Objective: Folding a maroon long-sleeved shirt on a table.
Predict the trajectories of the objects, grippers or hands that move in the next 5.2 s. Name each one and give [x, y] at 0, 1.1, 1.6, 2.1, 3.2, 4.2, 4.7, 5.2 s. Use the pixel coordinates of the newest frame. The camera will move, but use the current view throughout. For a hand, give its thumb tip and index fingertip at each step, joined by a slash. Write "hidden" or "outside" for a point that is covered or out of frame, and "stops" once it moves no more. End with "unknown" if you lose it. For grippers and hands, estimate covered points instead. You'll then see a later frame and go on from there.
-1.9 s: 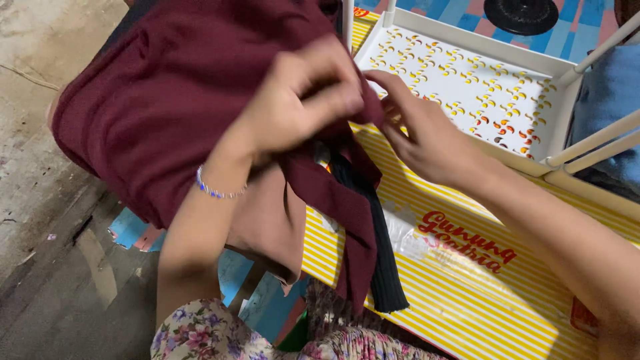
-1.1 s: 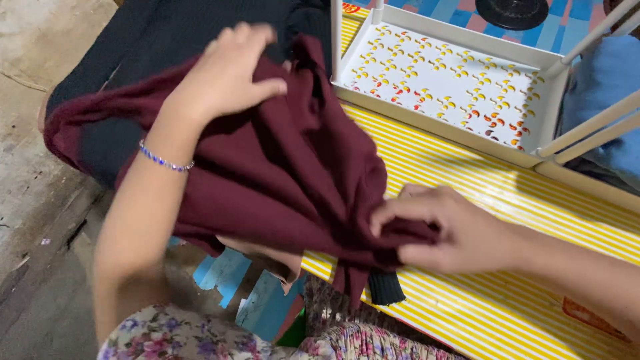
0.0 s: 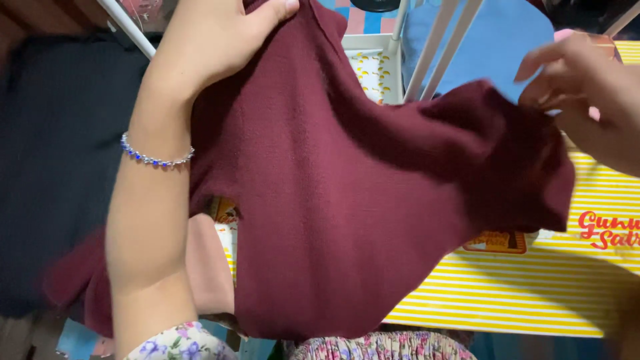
maroon long-sleeved shirt: [335, 190] [342, 187] [359, 174] [358, 187] [388, 243] [379, 186] [367, 191] [363, 209]
left hand: [288, 9]/[273, 1] [261, 56]/[264, 53] [284, 43]/[265, 32] [294, 45]/[300, 30] [399, 179]/[407, 120] [289, 76]/[285, 54] [271, 71]/[258, 58] [300, 102]/[290, 91]
right hand: [566, 115]/[531, 79] [516, 106]/[520, 84] [560, 66]/[576, 57] [558, 99]/[515, 89] [477, 138]/[468, 120] [627, 104]/[610, 100] [576, 139]/[545, 137] [468, 188]/[463, 147]

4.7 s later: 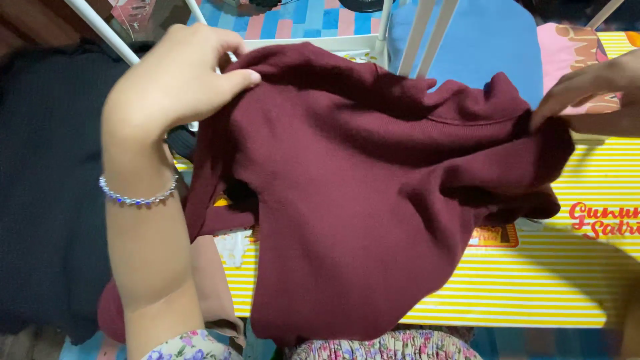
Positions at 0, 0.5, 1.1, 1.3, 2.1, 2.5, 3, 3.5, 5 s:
maroon long-sleeved shirt: [360, 190] [356, 209] [350, 239] [365, 235] [384, 230] [401, 262] [399, 261] [388, 226] [373, 201]
left hand: [254, 74]/[240, 61] [286, 104]/[276, 93] [280, 101]/[278, 97] [290, 113]/[283, 104] [332, 135]/[343, 120] [335, 241]/[353, 248] [351, 224]/[373, 225] [382, 127]/[373, 105] [374, 98]/[406, 85]
right hand: [567, 127]/[536, 126] [460, 183]/[454, 141] [475, 285]/[435, 272] [484, 241]/[475, 217] [555, 165]/[543, 140] [498, 177]/[484, 160] [500, 194]/[476, 155] [487, 154]/[458, 142] [457, 140]/[435, 118]

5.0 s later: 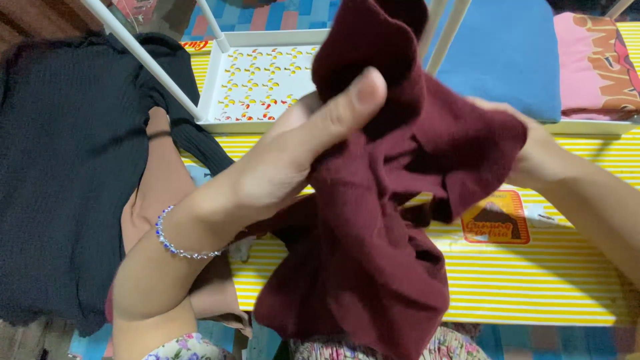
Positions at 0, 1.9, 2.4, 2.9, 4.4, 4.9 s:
maroon long-sleeved shirt: [375, 200] [426, 129] [411, 154] [421, 133] [352, 173] [387, 156]
left hand: [371, 95]/[407, 78] [199, 0]/[198, 9] [237, 36]/[241, 24] [265, 36]/[266, 21] outside [256, 31]/[253, 14]

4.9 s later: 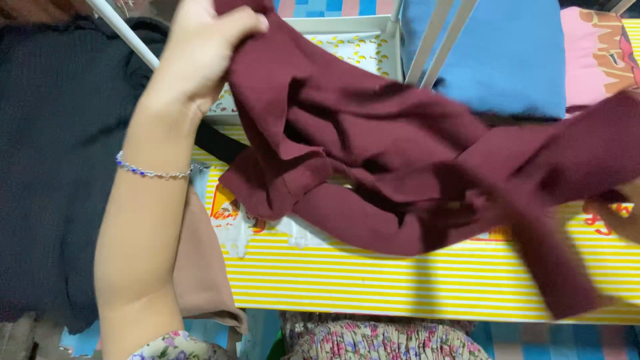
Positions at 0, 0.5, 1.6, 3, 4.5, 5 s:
maroon long-sleeved shirt: [390, 155] [396, 162] [394, 217] [395, 213] [364, 207] [383, 196]
left hand: [261, 20]/[258, 1] [322, 183]/[318, 138] [303, 189]/[318, 166] [344, 212]/[347, 176] [227, 320]/[211, 317] [221, 238]/[233, 217]
right hand: [583, 207]/[566, 184] [527, 213]/[521, 164] [507, 173]/[531, 154] [528, 178]/[528, 163] unknown

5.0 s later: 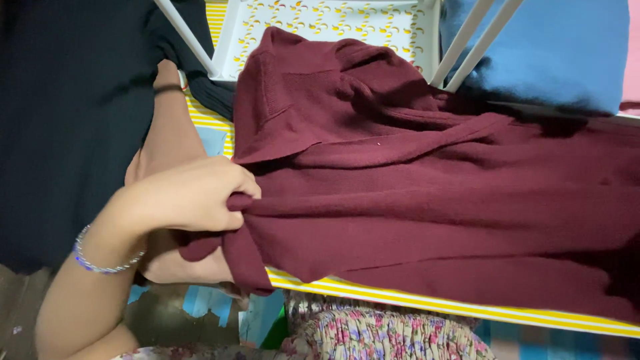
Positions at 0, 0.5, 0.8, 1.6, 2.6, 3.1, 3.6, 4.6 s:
maroon long-sleeved shirt: [410, 185] [413, 198] [419, 197] [397, 192] [372, 193] [367, 195] [361, 195] [375, 189]
left hand: [238, 215]/[252, 194] [213, 256]/[226, 225] [301, 184]/[299, 140] [249, 58]/[239, 49] [292, 94]/[275, 22] [246, 114]/[233, 73] [198, 87]/[195, 48] [246, 8]/outside

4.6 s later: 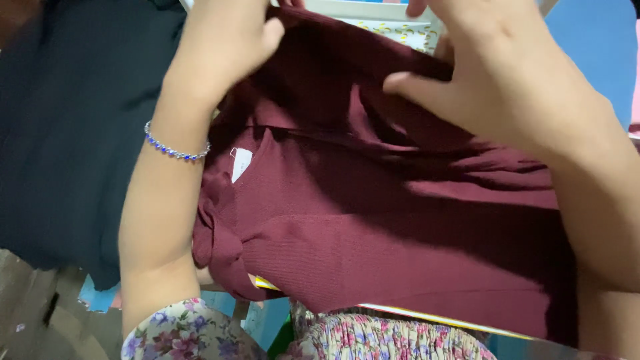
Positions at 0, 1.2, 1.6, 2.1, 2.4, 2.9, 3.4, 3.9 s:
maroon long-sleeved shirt: [385, 200] [430, 209] [428, 219] [429, 217] [427, 211] [435, 218] [432, 218] [429, 219]
left hand: [274, 25]/[282, 11] [263, 44]/[278, 26] [323, 123]/[344, 77] [340, 90]/[342, 63] [336, 74]/[339, 47] [399, 171]/[425, 137] [409, 179]/[424, 136] [415, 173]/[422, 116]

